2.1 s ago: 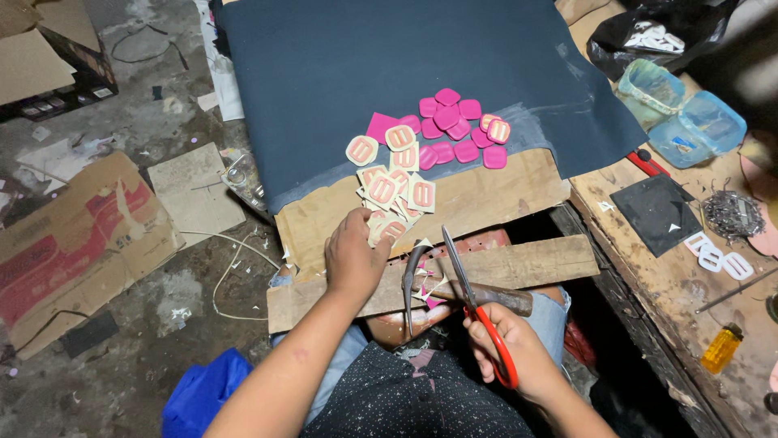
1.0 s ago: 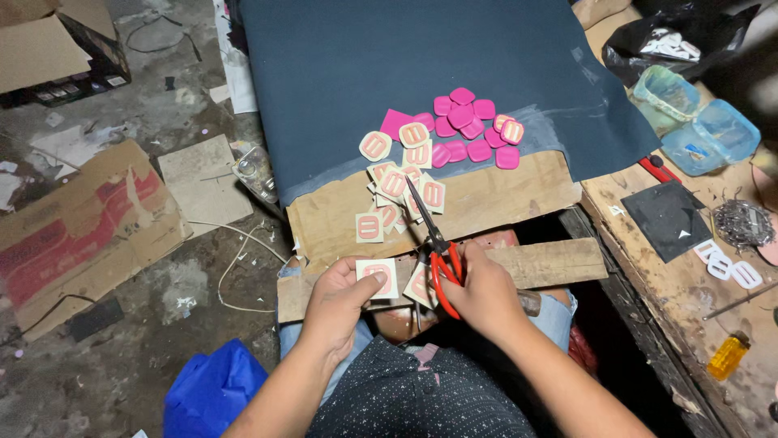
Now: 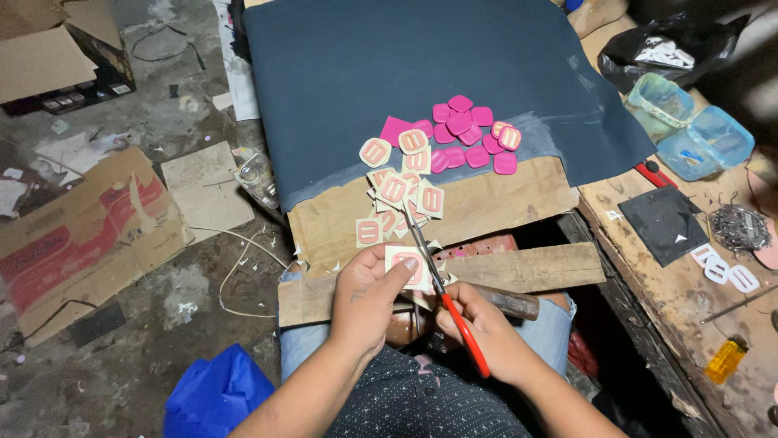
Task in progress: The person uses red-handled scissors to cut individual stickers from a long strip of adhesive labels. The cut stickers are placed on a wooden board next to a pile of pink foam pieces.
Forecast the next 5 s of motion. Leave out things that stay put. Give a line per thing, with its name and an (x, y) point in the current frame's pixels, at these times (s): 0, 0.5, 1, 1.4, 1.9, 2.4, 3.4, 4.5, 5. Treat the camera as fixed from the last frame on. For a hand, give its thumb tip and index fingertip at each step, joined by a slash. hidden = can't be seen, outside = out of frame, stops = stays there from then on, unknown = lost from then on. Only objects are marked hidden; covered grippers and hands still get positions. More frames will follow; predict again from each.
red-handled scissors: (441, 290) (450, 299) (455, 304) stops
cream sticker with pink buckle shape: (407, 268) (404, 267) (403, 269) (413, 282) (411, 275) (410, 273) (408, 274) (406, 265) (417, 272)
left hand: (411, 262)/(409, 252) (407, 266)/(397, 245) (410, 267)/(413, 259) (422, 280)/(429, 271) (414, 274)/(427, 271) (415, 275)/(427, 274) (415, 275)/(426, 272) (410, 269)/(415, 256) (418, 278)/(429, 270)
right hand: (438, 316)/(436, 305) (451, 323)/(450, 319) (455, 327)/(450, 321) (450, 331)/(448, 321) (455, 330)/(459, 330) (457, 331)/(462, 330) (459, 332)/(460, 334) (456, 325)/(455, 322) (456, 322)/(449, 320)

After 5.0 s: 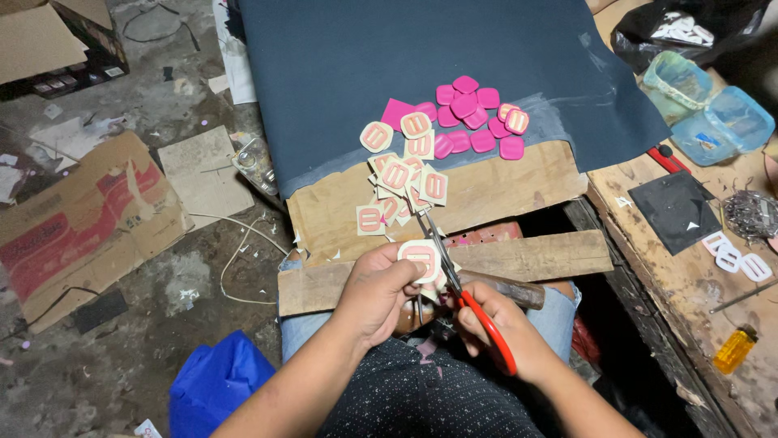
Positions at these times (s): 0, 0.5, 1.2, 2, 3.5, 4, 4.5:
red-handled scissors: (459, 291) (474, 295) (484, 280) (455, 298) (458, 304) (461, 306) (468, 318)
cream sticker with pink buckle shape: (419, 262) (413, 260) (410, 144) stops
cream sticker with pink buckle shape: (430, 286) (430, 286) (430, 276) (418, 266) (419, 275) (417, 276) (412, 282)
left hand: (420, 267)/(431, 258) (409, 270)/(426, 259) (430, 275)/(413, 241) (419, 261)/(421, 249) (426, 272)/(435, 267) (424, 273)/(436, 270) (417, 286)/(426, 283)
right hand: (459, 311)/(451, 309) (479, 319)/(481, 319) (484, 300)/(476, 304) (451, 318)/(447, 310) (455, 325)/(449, 314) (458, 323)/(450, 320) (469, 343)/(478, 342)

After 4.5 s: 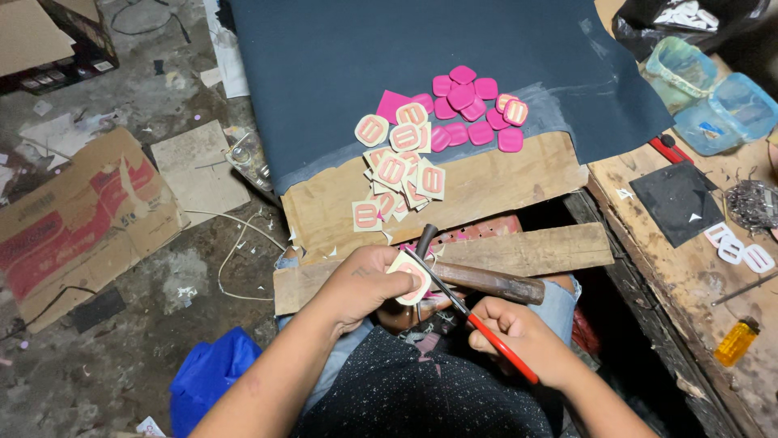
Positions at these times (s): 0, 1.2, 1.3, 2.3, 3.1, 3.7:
left hand: (416, 282)/(424, 278) (416, 278)/(430, 274) (414, 282)/(428, 277) (421, 271)/(431, 259) (412, 286)/(431, 276) (409, 296)/(426, 289)
right hand: (469, 338)/(477, 336) (464, 331)/(472, 329) (470, 335)/(477, 332) (454, 320)/(451, 319) (470, 335)/(475, 333) (488, 344)/(488, 343)

